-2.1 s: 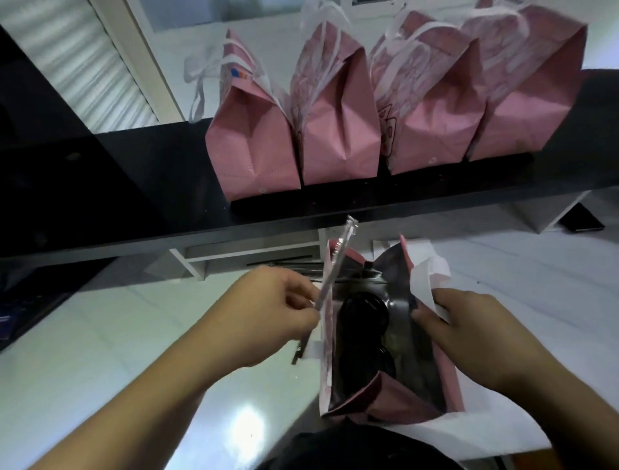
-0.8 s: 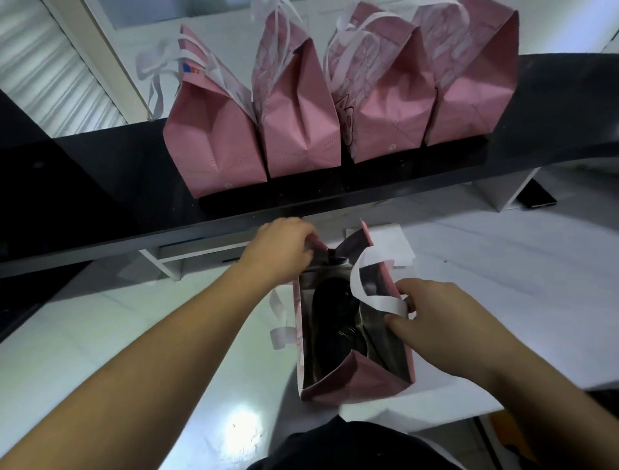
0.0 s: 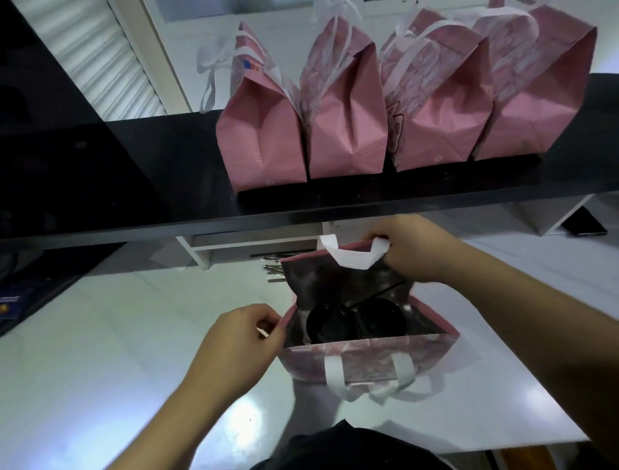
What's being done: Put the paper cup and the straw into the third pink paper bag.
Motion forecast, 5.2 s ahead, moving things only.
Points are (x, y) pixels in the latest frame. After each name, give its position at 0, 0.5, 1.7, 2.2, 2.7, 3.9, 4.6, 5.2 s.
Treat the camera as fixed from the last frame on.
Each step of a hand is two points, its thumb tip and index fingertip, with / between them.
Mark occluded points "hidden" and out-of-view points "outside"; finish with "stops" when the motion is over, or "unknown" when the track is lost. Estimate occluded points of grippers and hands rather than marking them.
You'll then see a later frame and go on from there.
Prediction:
pink paper bag with white handles: (363, 329) (366, 318) (365, 302) (365, 302) (363, 306) (365, 301) (363, 302) (362, 308)
white paper napkin: (417, 252) (417, 252) (417, 252) (417, 252) (413, 250) (415, 248) (432, 238) (441, 232)
left hand: (290, 313)/(281, 335) (288, 261)/(299, 256) (289, 254)/(299, 252) (289, 254)/(299, 254) (289, 256)/(299, 258) (290, 254)/(299, 254) (288, 253)/(297, 254) (288, 245)/(299, 252)
right hand: (391, 250)/(364, 251) (374, 262)/(357, 245) (423, 262)/(424, 271) (410, 279)/(407, 272) (414, 256)/(412, 259) (419, 277)/(410, 265) (452, 230)/(448, 230) (465, 218)/(449, 203)

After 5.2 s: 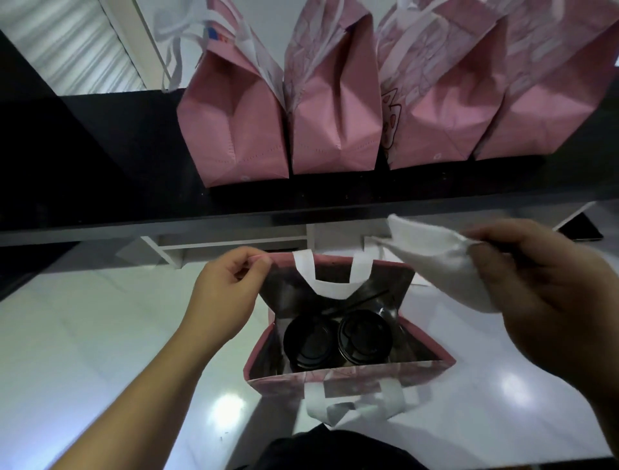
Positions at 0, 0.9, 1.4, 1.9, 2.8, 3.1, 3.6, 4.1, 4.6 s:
pink paper bag with white handles: (345, 331) (328, 337) (338, 348) (340, 357) (343, 351) (342, 352) (343, 351) (340, 359) (345, 360)
white paper napkin: (443, 262) (319, 341) (340, 346) (340, 346) hidden hidden hidden hidden hidden
left hand: (264, 256)/(276, 264) (262, 258)/(276, 269) (257, 271)/(266, 259) (268, 371)/(285, 320) (272, 335)/(271, 294) (272, 322)/(274, 312) (281, 335)/(293, 328) (321, 317)/(323, 307) (339, 312)/(327, 310)
right hand: (475, 247)/(456, 227) (325, 354)/(326, 345) (416, 360)/(408, 323) (404, 360)/(388, 325) (406, 326)/(405, 289) (404, 325)/(405, 306) (405, 331)/(402, 323) (366, 332)/(367, 323) (373, 317)/(369, 315)

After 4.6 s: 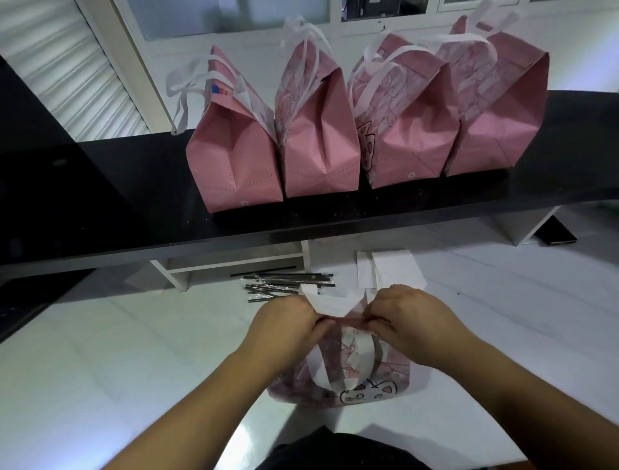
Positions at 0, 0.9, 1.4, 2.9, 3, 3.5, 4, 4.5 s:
pink paper bag with white handles: (340, 359) (337, 358) (327, 364) outside outside outside outside (590, 84)
left hand: (333, 315)/(323, 315) (270, 328)/(282, 319) (274, 316)/(282, 314) outside outside outside outside/(603, 110) (612, 115)/(562, 98)
right hand: (363, 317)/(360, 317) (399, 324)/(394, 317) (373, 336)/(361, 331) outside outside outside outside (618, 38)/(617, 47)

